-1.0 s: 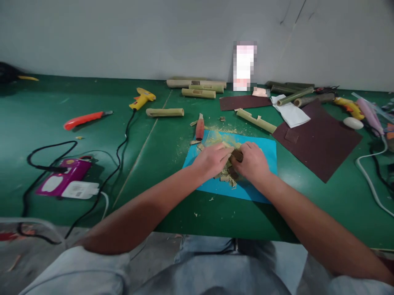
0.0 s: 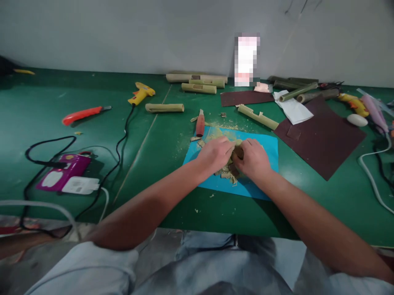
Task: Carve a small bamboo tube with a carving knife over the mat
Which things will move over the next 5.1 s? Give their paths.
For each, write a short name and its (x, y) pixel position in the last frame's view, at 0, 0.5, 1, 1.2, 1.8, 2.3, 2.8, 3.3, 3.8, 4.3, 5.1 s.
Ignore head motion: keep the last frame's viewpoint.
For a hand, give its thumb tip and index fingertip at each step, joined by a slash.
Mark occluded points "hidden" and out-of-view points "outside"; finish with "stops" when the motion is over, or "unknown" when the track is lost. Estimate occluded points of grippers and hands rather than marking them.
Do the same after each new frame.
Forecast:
left hand: (231, 149)/(234, 149) (228, 148)/(233, 145) (224, 146)/(228, 142) (224, 146)/(228, 143) (224, 148)/(230, 145) (225, 148)/(230, 145) (225, 149)/(230, 146) (223, 147)/(227, 144) (225, 148)/(228, 145) (226, 149)/(229, 146) unknown

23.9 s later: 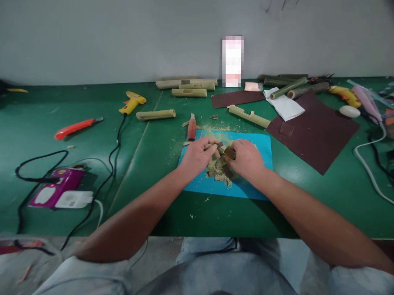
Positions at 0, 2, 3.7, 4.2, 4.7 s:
short notched bamboo tube: (226, 151) (225, 151) (225, 150) (225, 149) (233, 154)
left hand: (216, 145)/(221, 145) (222, 152)/(226, 149) unknown

